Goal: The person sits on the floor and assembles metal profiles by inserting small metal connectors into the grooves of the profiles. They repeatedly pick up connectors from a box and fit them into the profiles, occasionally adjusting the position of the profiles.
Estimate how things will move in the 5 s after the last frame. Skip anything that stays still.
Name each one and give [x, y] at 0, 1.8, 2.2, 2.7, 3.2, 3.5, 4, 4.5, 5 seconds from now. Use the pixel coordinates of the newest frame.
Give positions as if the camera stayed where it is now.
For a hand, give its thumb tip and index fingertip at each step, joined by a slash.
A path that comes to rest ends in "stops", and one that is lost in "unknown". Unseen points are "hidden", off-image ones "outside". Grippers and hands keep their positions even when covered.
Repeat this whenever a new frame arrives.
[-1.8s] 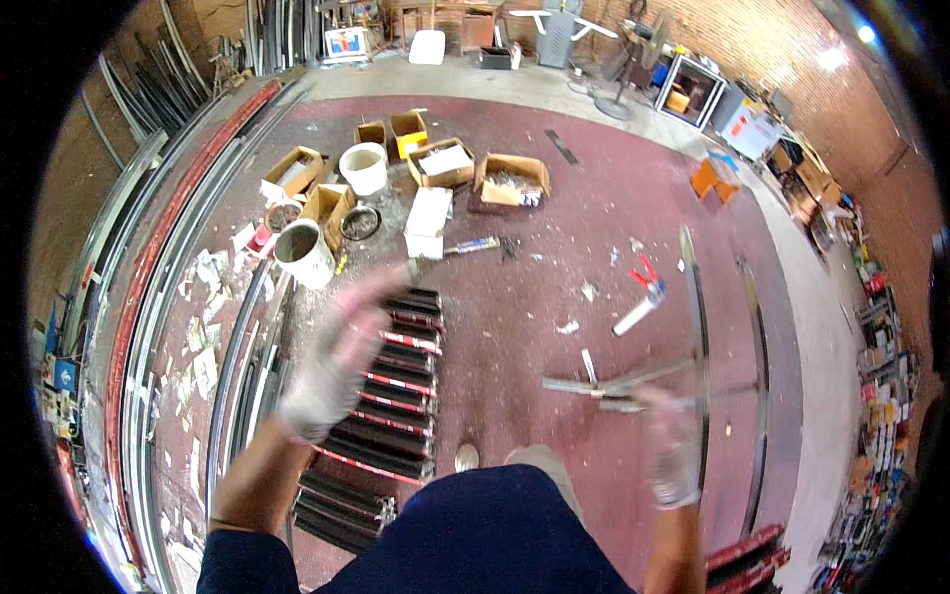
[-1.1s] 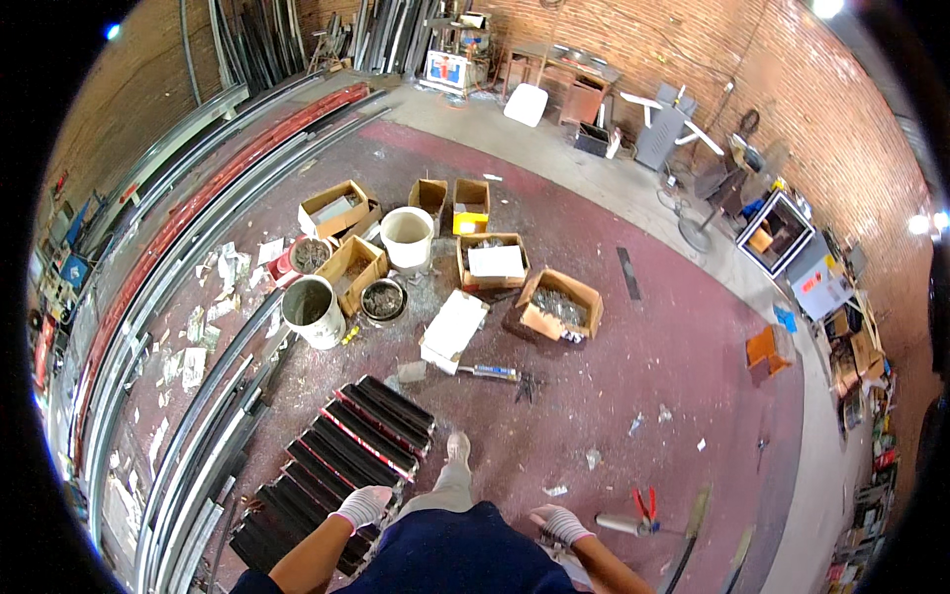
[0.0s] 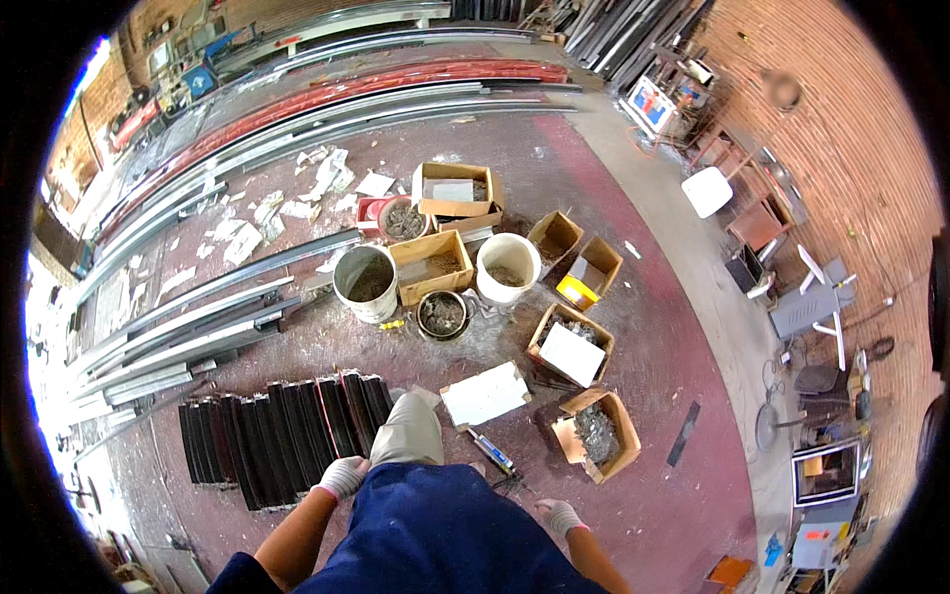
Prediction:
left hand: [369, 462]/[365, 470] [432, 288]/[430, 293] [415, 279]/[418, 283] [397, 258]/[403, 263] [392, 258]/[395, 262] [393, 256]/[393, 257] [401, 236]/[400, 237] [406, 283]/[392, 285] [402, 301]/[393, 306]
right hand: [536, 508]/[531, 504] [476, 274]/[474, 277] [459, 266]/[457, 267] [440, 230]/[435, 219] [438, 216]/[431, 214] [445, 216]/[442, 216] [430, 250]/[430, 250] [426, 243]/[425, 235] [426, 243]/[425, 241]

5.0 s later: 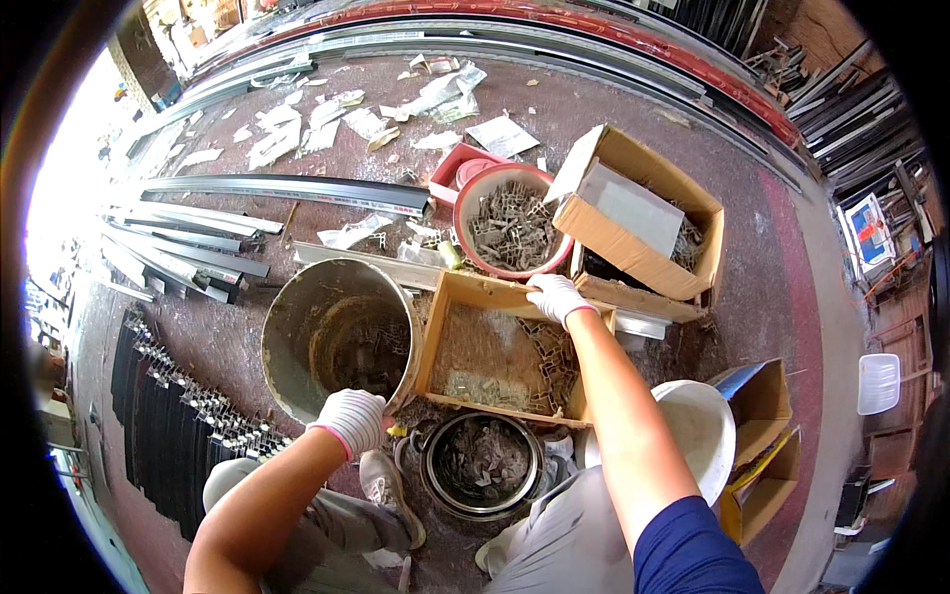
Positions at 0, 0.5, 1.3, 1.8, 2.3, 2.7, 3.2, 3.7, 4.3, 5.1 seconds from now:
bundle of long silver metal profiles: [436, 276] [436, 276] [436, 276] [507, 269] [486, 270] [490, 268] [478, 217] [398, 163] [459, 351] [531, 387]
open wooden box: [509, 350] [518, 349] [513, 352] [533, 353] [513, 352] stops
left hand: [393, 421]/[371, 417] [472, 423]/[465, 393] [453, 444]/[456, 407] [451, 444]/[456, 405] [451, 446]/[456, 405] [456, 438]/[458, 401] [473, 424]/[467, 397] [373, 178]/[423, 180] [326, 241]/[392, 242] [491, 369]/[510, 387]
right hand: [529, 297]/[531, 289] [526, 295]/[529, 291] [614, 322]/[621, 309] [617, 304]/[623, 308] [626, 311]/[635, 299] [638, 295]/[643, 279] [653, 211]/[651, 188] [635, 89]/[616, 59] [828, 401]/[882, 348] [702, 459]/[723, 426]

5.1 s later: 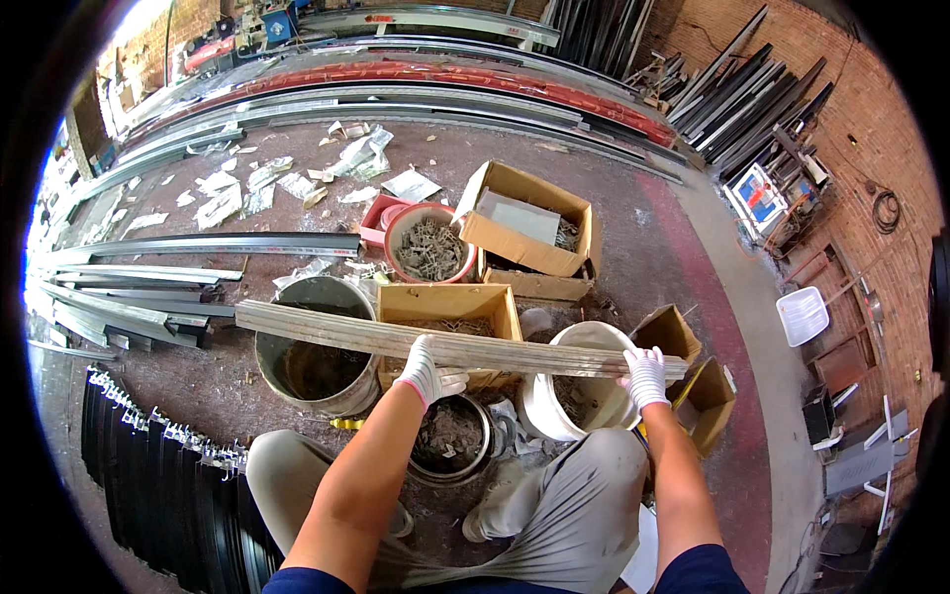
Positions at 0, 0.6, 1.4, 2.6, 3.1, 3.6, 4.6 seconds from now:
bundle of long silver metal profiles: [463, 350] [475, 327] stops
white sheets of paper with writing: [643, 549] [643, 549] [643, 549] [643, 549] [643, 549] [643, 549] [717, 561]
left hand: [431, 333]/[447, 354] [250, 346]/[272, 325] [308, 582]/[322, 583] [326, 577]/[343, 569] [304, 581]/[321, 570] [255, 559]/[276, 543] [313, 495]/[291, 468]
right hand: [620, 382]/[626, 351] [627, 408]/[625, 415] [595, 531]/[598, 537] [558, 461]/[564, 462] [488, 545]/[490, 543] [522, 567]/[522, 565] [720, 587]/[723, 582]

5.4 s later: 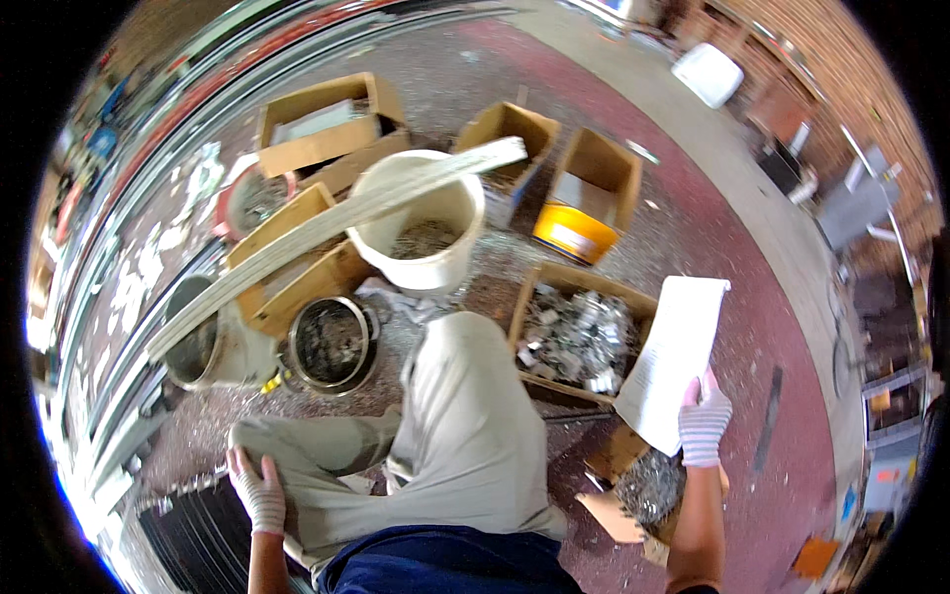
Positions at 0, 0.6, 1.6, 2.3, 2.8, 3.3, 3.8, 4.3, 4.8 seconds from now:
bundle of long silver metal profiles: [327, 224] [327, 224] [327, 224] [327, 224] [327, 224] [316, 253] [311, 260] [314, 250] [314, 250]
white sheets of paper with writing: [675, 356] [341, 334] [372, 352] [329, 358] [329, 358] [329, 358] [329, 358] [336, 363] [360, 350]
dirty grey bucket: [208, 336] [208, 336] [208, 336] [204, 332] [211, 352] stops
left hand: [263, 463]/[236, 446] [327, 372]/[344, 352] [340, 385]/[339, 377] [234, 331]/[217, 337] [249, 365]/[240, 375] [239, 319]/[214, 288] [229, 323]/[209, 299] [334, 378]/[325, 392] [342, 377]/[343, 372]
right hand: [699, 381]/[703, 356] [354, 431]/[338, 391] [491, 376]/[492, 345] [490, 375]/[494, 346] [493, 371]/[497, 343] [483, 371]/[485, 341] [488, 374]/[490, 344] [482, 373]/[482, 343] [494, 371]/[495, 341]

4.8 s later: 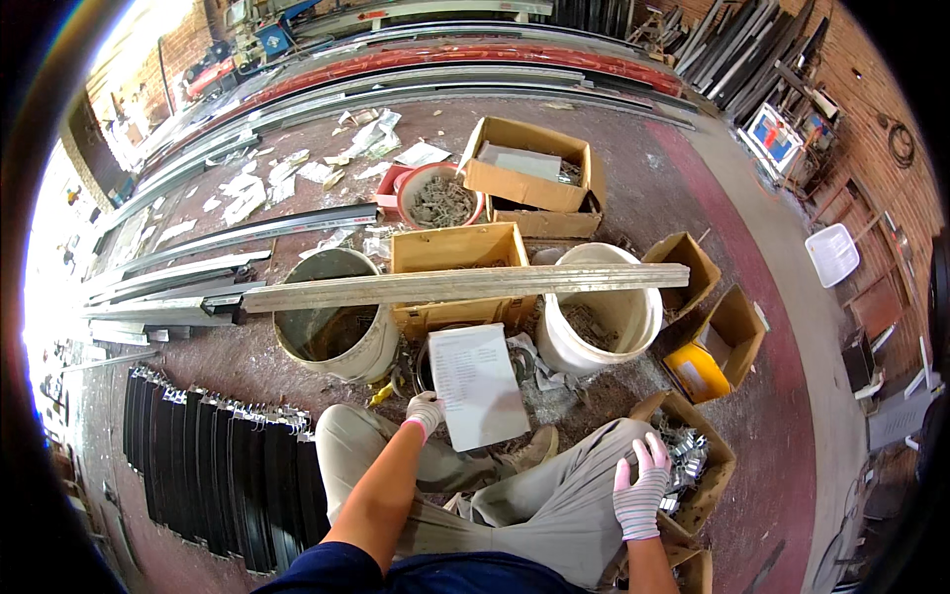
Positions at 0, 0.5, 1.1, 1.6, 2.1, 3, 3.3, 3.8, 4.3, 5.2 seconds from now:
white sheets of paper with writing: [478, 386] [470, 365] stops
handful of small metal connectors: hidden hidden hidden hidden [699, 460] [487, 488] [454, 493] [469, 319] [457, 272] [455, 265]
small metal connector: hidden hidden hidden hidden hidden [479, 414] [422, 421] [320, 284] [349, 247] [364, 279]
left hand: [445, 400]/[445, 395] [466, 406]/[463, 402] [442, 384]/[445, 382] [346, 394]/[340, 375] [391, 396]/[391, 378] [470, 389]/[499, 393] [388, 370]/[410, 366] [325, 256]/[329, 255] [360, 252]/[358, 250] [445, 248]/[432, 246]
right hand: [623, 465]/[639, 443] [623, 465]/[638, 445] [660, 451]/[676, 442] [672, 447]/[694, 453] [709, 452]/[711, 445] [501, 503]/[488, 458] [484, 503]/[454, 464] [461, 352]/[473, 316] [447, 295]/[455, 269] [441, 283]/[455, 258]

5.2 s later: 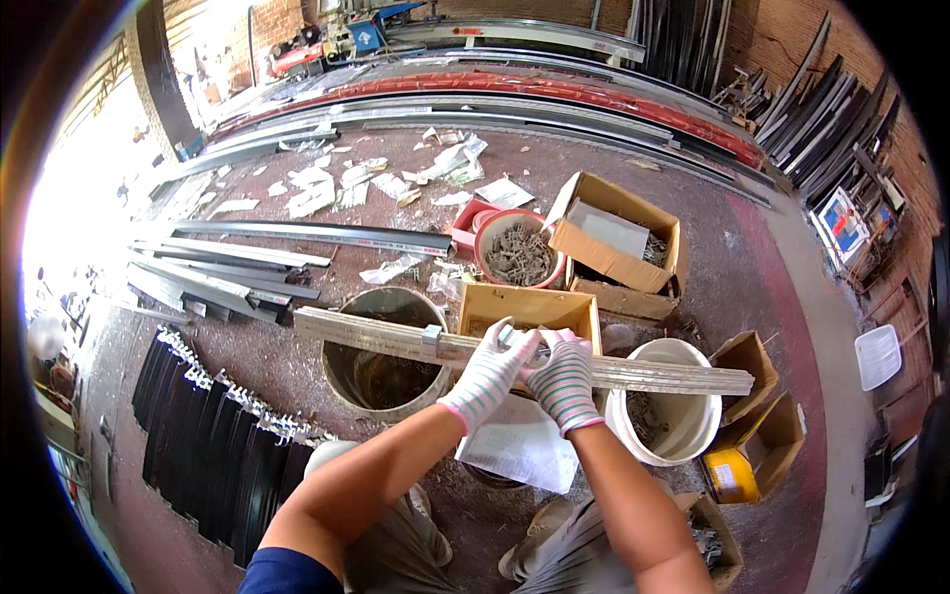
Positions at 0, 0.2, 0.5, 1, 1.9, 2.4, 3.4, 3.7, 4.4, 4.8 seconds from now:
bundle of long silver metal profiles: [522, 361] [522, 361] [522, 361] [522, 361] [522, 361] [522, 361] [509, 359] [487, 354] [511, 357] [510, 357]
handful of small metal connectors: [534, 349] [523, 356] [515, 344] [501, 343] [512, 347] [512, 347] [476, 352] [431, 349] [440, 344] [444, 345]
small metal connector: [432, 340] [432, 340] [432, 340] [432, 340] [432, 340] [432, 340] [435, 343] [413, 344] stops
left hand: [530, 332]/[512, 319] [513, 331]/[509, 325] [489, 320]/[494, 317] [484, 319]/[483, 318] [508, 334]/[485, 313] [506, 339]/[497, 308] [415, 340]/[420, 329] [386, 334]/[377, 330] [399, 340]/[403, 328] [404, 340]/[410, 322]
right hand: [516, 365]/[537, 341] [503, 373]/[522, 343] [513, 365]/[517, 334] [514, 343]/[517, 333] [528, 344]/[527, 338] [522, 348]/[525, 326] [497, 353]/[501, 340] [453, 355]/[451, 334] [462, 362]/[455, 338] [472, 357]/[469, 335]

